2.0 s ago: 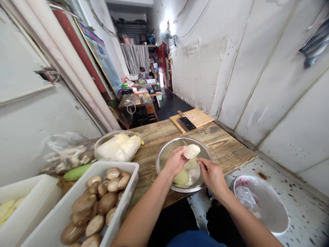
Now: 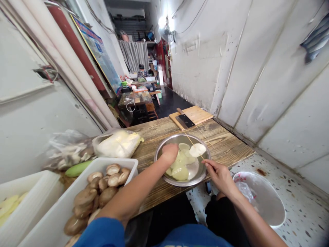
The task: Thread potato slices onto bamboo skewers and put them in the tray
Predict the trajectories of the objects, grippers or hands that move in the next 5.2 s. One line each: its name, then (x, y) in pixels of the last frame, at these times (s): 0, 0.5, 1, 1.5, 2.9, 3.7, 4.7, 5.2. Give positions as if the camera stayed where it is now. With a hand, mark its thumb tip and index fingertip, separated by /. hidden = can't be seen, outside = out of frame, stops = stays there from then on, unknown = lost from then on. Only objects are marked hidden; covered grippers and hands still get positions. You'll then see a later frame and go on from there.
bamboo skewer: (197, 150) (194, 162) (194, 161) (192, 158) (192, 157) (189, 155) (197, 137) (202, 144)
pale potato slice: (197, 150) (193, 159) (193, 158) (191, 156) (191, 155) (187, 154) (201, 147) (205, 152)
large yellow potato slice: hidden (179, 138) (179, 137) (181, 140) (182, 138) (183, 144) (197, 137) (201, 142)
left hand: (177, 153)/(177, 153) (179, 138)/(178, 139) (177, 139)/(177, 138) (180, 141)/(179, 140) (178, 137)/(179, 135) (182, 136)/(184, 133) (183, 161)/(185, 156) (179, 153)/(181, 154)
right hand: (207, 164)/(201, 162) (204, 173)/(198, 171) (203, 173)/(197, 170) (201, 170)/(195, 167) (199, 174)/(193, 169) (195, 167)/(188, 165) (207, 158)/(202, 155) (211, 163)/(206, 161)

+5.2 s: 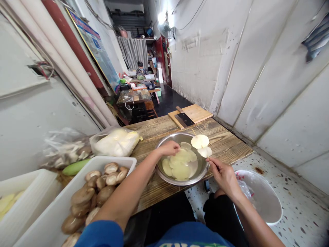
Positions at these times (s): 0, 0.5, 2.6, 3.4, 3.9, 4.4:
bamboo skewer: (201, 143) (200, 141) (200, 143) (195, 155) (192, 157) (191, 157)
pale potato slice: (205, 152) (205, 150) (205, 151) (199, 161) (195, 162) (194, 162)
large yellow potato slice: (200, 141) (200, 140) (200, 142) (192, 152) (189, 153) (188, 153)
small potato slice: hidden hidden hidden (179, 143) (172, 138) (176, 137)
left hand: (178, 152)/(180, 153) (185, 166)/(192, 153) (188, 160)/(189, 150) (180, 140)/(180, 140) (174, 142)/(172, 138) (177, 142)/(172, 141)
right hand: (211, 162)/(206, 160) (211, 161)/(205, 159) (211, 163)/(206, 161) (207, 171)/(202, 172) (203, 172)/(198, 173) (203, 171)/(197, 172)

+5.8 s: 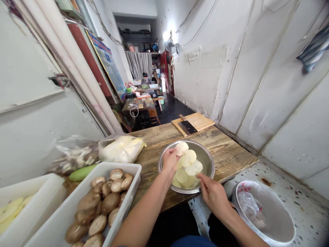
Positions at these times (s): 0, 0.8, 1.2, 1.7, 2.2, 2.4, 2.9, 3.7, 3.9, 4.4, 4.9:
bamboo skewer: (191, 163) (193, 164) (195, 164) (193, 163) (193, 164) (194, 163) (194, 160) (195, 159) (193, 157) (194, 158) (188, 150)
pale potato slice: (194, 168) (197, 170) (198, 169) (197, 169) (197, 170) (198, 169) (197, 165) (198, 164) (197, 163) (197, 163) (192, 158)
large yellow potato slice: (188, 158) (191, 160) (192, 159) (191, 159) (190, 160) (191, 159) (191, 155) (192, 154) (191, 152) (191, 152) (186, 147)
small potato slice: hidden (184, 148) (186, 149) (182, 146) (181, 147) (182, 146) (183, 143) (184, 143) (184, 140) (184, 141) (180, 135)
right hand: (202, 180)/(195, 176) (205, 181)/(198, 178) (206, 181)/(199, 180) (204, 179)/(198, 177) (205, 181)/(199, 177) (206, 181)/(199, 176) (205, 178)/(199, 173) (205, 176)/(199, 171) (204, 175)/(198, 171) (203, 174)/(198, 170) (196, 169)/(194, 176)

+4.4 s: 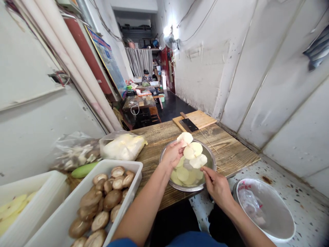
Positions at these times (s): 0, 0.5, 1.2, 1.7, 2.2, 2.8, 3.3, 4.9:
bamboo skewer: (195, 156) (190, 148) (188, 156) (188, 159) (188, 160) (188, 160) (188, 158) hidden
pale potato slice: (198, 161) (194, 157) (192, 164) (191, 166) (191, 167) (191, 167) (191, 164) hidden
large yellow potato slice: (193, 150) (188, 145) (186, 150) (186, 155) (186, 156) (186, 156) (186, 154) hidden
small potato slice: (185, 139) (182, 133) (177, 138) (176, 140) (176, 140) (178, 143) (179, 143) hidden
left hand: (185, 140)/(187, 139) (195, 151)/(199, 149) (185, 143)/(190, 140) (170, 133)/(179, 130) (169, 133)/(181, 132) (174, 135)/(183, 136) (181, 144)/(184, 141) unknown
right hand: (205, 172)/(199, 168) (198, 167)/(195, 174) (195, 172)/(197, 184) (195, 173)/(199, 186) (195, 173)/(197, 185) (195, 174)/(197, 185) (195, 172)/(195, 181) (215, 164)/(215, 160)

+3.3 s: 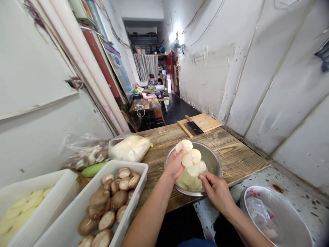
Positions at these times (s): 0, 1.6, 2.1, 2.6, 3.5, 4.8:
bamboo skewer: hidden (215, 148) (218, 146) (223, 148) (205, 175) (200, 171)
right hand: (201, 177)/(200, 186) (221, 169)/(221, 165) (221, 164)/(221, 162) (234, 168)/(229, 161) (218, 194)/(209, 184) (212, 194)/(204, 183)

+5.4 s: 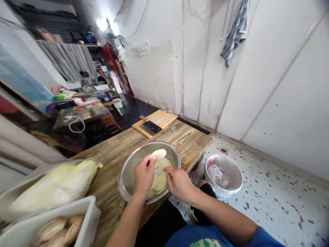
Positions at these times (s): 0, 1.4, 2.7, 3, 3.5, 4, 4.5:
bamboo skewer: (177, 187) (179, 189) (183, 187) (179, 187) (174, 186) (162, 167) (156, 160)
pale potato slice: (158, 155) (153, 157) (156, 155) (153, 154) (153, 152) stops
left hand: (154, 158)/(154, 155) (149, 156)/(150, 156) (156, 158)/(156, 157) (150, 154)/(152, 156) (149, 152)/(149, 155) (149, 154)/(150, 155) (145, 155)/(145, 154)
right hand: (167, 174)/(162, 174) (163, 170)/(157, 167) (166, 167)/(162, 165) (164, 168)/(159, 165) (162, 166)/(158, 168) (161, 164)/(162, 169) (171, 172)/(167, 173)

